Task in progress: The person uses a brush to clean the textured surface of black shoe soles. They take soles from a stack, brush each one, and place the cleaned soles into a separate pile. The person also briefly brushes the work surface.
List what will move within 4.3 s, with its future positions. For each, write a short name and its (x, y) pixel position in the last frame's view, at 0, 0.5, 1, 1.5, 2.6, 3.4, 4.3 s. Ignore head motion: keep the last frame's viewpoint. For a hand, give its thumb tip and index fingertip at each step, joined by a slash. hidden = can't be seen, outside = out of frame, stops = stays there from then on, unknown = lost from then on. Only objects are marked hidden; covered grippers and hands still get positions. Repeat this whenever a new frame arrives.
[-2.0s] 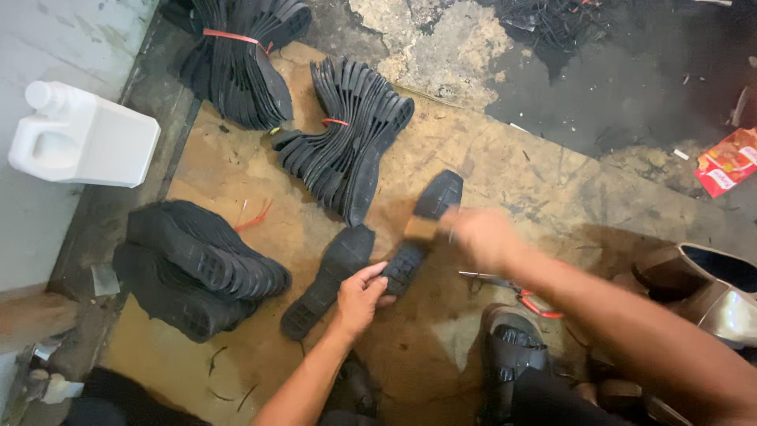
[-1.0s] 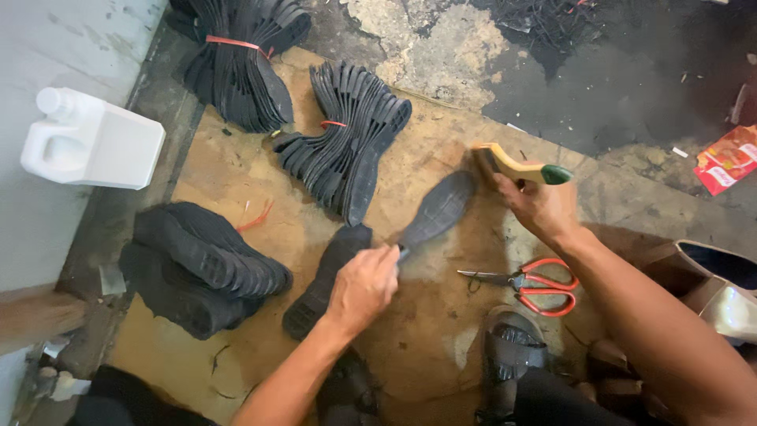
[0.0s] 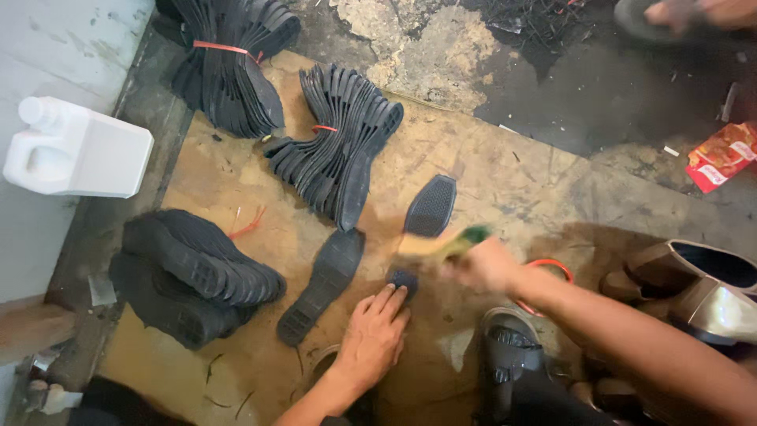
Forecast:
wooden brush with green-tipped handle: (440, 247) (472, 208) (430, 391) (482, 228) (515, 103) (505, 182) (518, 174)
black rubber shoe sole: (420, 237) (419, 237) (420, 233) (333, 283) (318, 287) (311, 284) (311, 284)
black rubber shoe sole: (361, 169) (361, 169) (361, 169) (361, 169) (361, 169) (362, 168) (425, 260)
left hand: (404, 336)/(408, 311) (386, 307)/(392, 283) (408, 301)/(412, 267) (306, 324)/(295, 305) (312, 333)/(294, 305) (353, 231)/(355, 196) (422, 232)/(433, 212)
right hand: (449, 255)/(442, 244) (463, 234)/(470, 220) (456, 397)/(449, 379) (473, 242)/(476, 226) (497, 132)/(503, 131) (497, 192)/(494, 177) (502, 186)/(505, 171)

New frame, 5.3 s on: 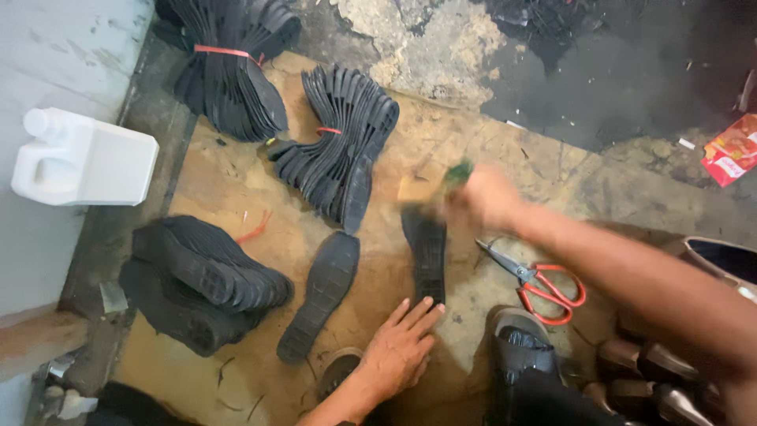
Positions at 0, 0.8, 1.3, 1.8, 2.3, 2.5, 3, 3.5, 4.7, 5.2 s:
wooden brush with green-tipped handle: (432, 188) (465, 278) (457, 281) (457, 285) (447, 331) (456, 355) (454, 349) (470, 319) (451, 267) (446, 350)
black rubber shoe sole: (426, 252) (426, 240) (426, 237) (426, 237) (425, 241) (424, 242) (519, 165) (468, 241) (432, 231) (432, 230)
left hand: (423, 364)/(428, 346) (403, 260)/(420, 242) (399, 257)/(418, 242) (398, 256)/(417, 241) (404, 263)/(419, 243) (428, 309)/(436, 276) (371, 259)/(345, 211) (408, 311)/(410, 286) (415, 310)/(410, 281) (418, 298)/(418, 271)
right hand: (441, 208)/(437, 196) (458, 317)/(459, 309) (460, 308)/(469, 302) (461, 306)/(479, 305) (452, 354)/(464, 345) (462, 373)/(452, 357) (459, 372)/(494, 370) (470, 341)/(474, 328) (451, 268)/(449, 248) (451, 373)/(457, 359)

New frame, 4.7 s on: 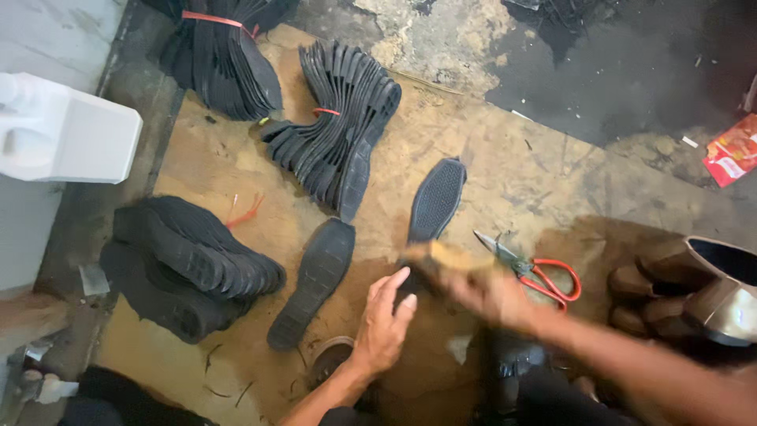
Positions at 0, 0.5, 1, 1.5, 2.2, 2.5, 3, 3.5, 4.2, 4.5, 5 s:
wooden brush with green-tipped handle: (450, 260) (440, 344) (542, 154) (505, 149) (485, 184) (425, 280) (535, 144) (540, 159) (603, 76) (592, 129) (539, 148)
black rubber shoe sole: (431, 222) (431, 224) (390, 214) (421, 248) (415, 246) (423, 239) (382, 263) (317, 279) (317, 276) (313, 288) (313, 288)
black rubber shoe sole: (361, 154) (361, 154) (361, 154) (361, 154) (361, 154) (361, 154) (361, 154) (361, 154) (361, 154) (361, 154) (381, 141)
left hand: (411, 303)/(406, 273) (414, 291)/(415, 263) (355, 266)/(356, 246) (379, 297)/(381, 282) (377, 294)/(379, 278) (379, 293)/(383, 276) (333, 316)/(337, 297) (312, 328)/(297, 299) (321, 321)/(310, 294) (336, 261)/(333, 234) (367, 213)/(365, 181)
right hand: (450, 261)/(448, 241) (445, 366)/(451, 352) (509, 178)/(505, 172) (476, 179)/(475, 173) (476, 217)/(472, 201) (432, 279)/(433, 267) (512, 160)/(519, 149) (515, 176)/(518, 164) (562, 105)/(571, 96) (562, 158)/(565, 142) (537, 160)/(550, 153)

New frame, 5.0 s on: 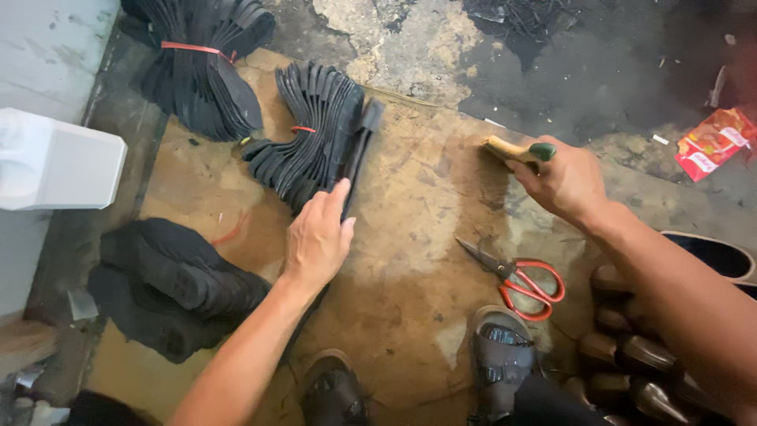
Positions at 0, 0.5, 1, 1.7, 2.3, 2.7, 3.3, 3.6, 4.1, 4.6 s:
wooden brush with green-tipped handle: (515, 153) (509, 153) (507, 154) (473, 156) (506, 146) (454, 264) (444, 317) (486, 252) (424, 303) (443, 282)
black rubber shoe sole: (360, 154) (375, 182) (383, 155) (423, 233) (424, 231) (427, 238) (427, 244) (424, 255) (425, 251) (423, 249)
black rubber shoe sole: (355, 154) (380, 184) (380, 171) (380, 155) stops
left hand: (350, 224)/(346, 193) (347, 150)/(365, 116) (383, 239)/(393, 211) (405, 331)/(419, 299) (402, 318)/(393, 287) (375, 302)/(388, 288) (380, 297)/(400, 289) (400, 336)/(398, 319) (402, 350)/(404, 335) (392, 269)/(407, 241)
right hand: (513, 165)/(526, 157) (509, 167)/(517, 158) (505, 170)/(516, 161) (468, 196)/(476, 194) (478, 173)/(483, 162) (443, 299)/(442, 281) (445, 326)/(436, 307) (468, 285)/(464, 272) (451, 285)/(450, 274) (445, 312)/(438, 293)

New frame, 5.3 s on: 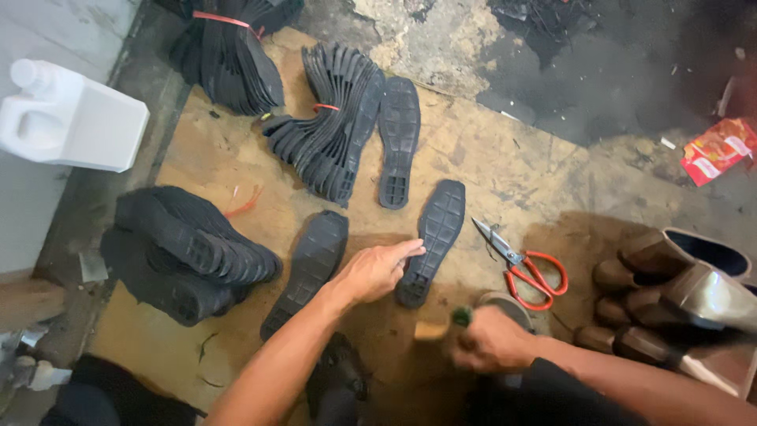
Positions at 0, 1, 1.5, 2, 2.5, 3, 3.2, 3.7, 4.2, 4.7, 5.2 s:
wooden brush with green-tipped handle: (440, 328) (435, 337) (446, 252) (455, 262) (431, 338) (495, 202) (473, 209) (437, 231) (410, 323) (450, 196) (417, 271)
black rubber shoe sole: (432, 243) (449, 213) (444, 215) (443, 215) (443, 214) (398, 210) (403, 252) (415, 241) (417, 242) (412, 241) (411, 248)
left hand: (405, 266)/(422, 242) (410, 278)/(400, 243) (411, 323)/(426, 284) (397, 281)/(390, 257) (422, 285)/(420, 252) (355, 255)/(358, 236) (365, 286)/(370, 270) (376, 291)/(379, 275) (375, 288)/(380, 274) (374, 286)/(377, 271) (392, 297)/(383, 270)
right hand: (452, 350)/(462, 347) (442, 365)/(469, 358) (447, 275)/(444, 259) (444, 279)/(436, 260) (436, 365)/(439, 350) (475, 224)/(479, 219) (462, 234)/(455, 224) (448, 233)/(441, 214) (426, 333)/(426, 316) (457, 212)/(464, 207) (448, 279)/(439, 267)

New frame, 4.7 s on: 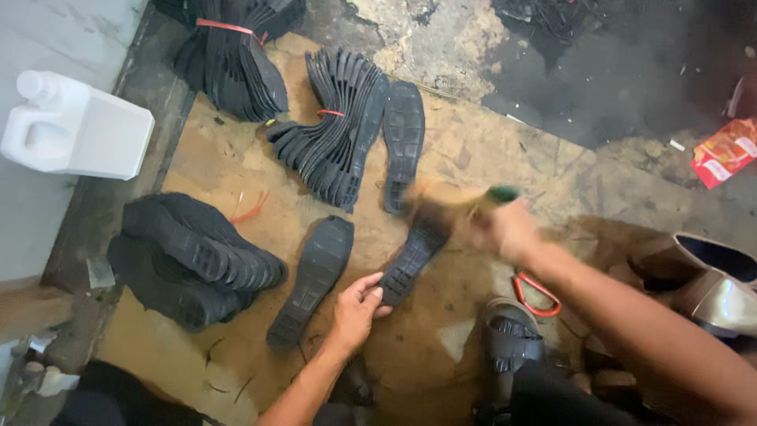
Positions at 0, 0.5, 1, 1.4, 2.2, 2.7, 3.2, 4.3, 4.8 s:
wooden brush with green-tipped handle: (455, 201) (422, 277) (481, 232) (411, 347) (602, 126) (420, 243) (458, 126) (456, 241) (447, 277)
black rubber shoe sole: (418, 246) (417, 253) (325, 261) (321, 270) (312, 277) stops
black rubber shoe sole: (402, 146) (402, 146) (402, 146) (402, 146) (408, 161) (420, 199) (420, 203) (427, 200) (428, 201)
left hand: (379, 291)/(382, 276) (397, 303)/(388, 275) (322, 310)/(313, 288) (314, 320)/(299, 295) (406, 265)/(417, 224) (412, 326)/(413, 284) (412, 323)/(409, 300) (370, 270)/(378, 249) (361, 268)/(381, 248)
right hand: (462, 217)/(470, 212) (454, 285)/(444, 273) (471, 252)/(468, 237) (432, 345)/(436, 331) (590, 140)/(609, 142) (444, 245)/(440, 232) (463, 157)/(465, 152) (450, 275)/(463, 279) (443, 298)/(441, 284)

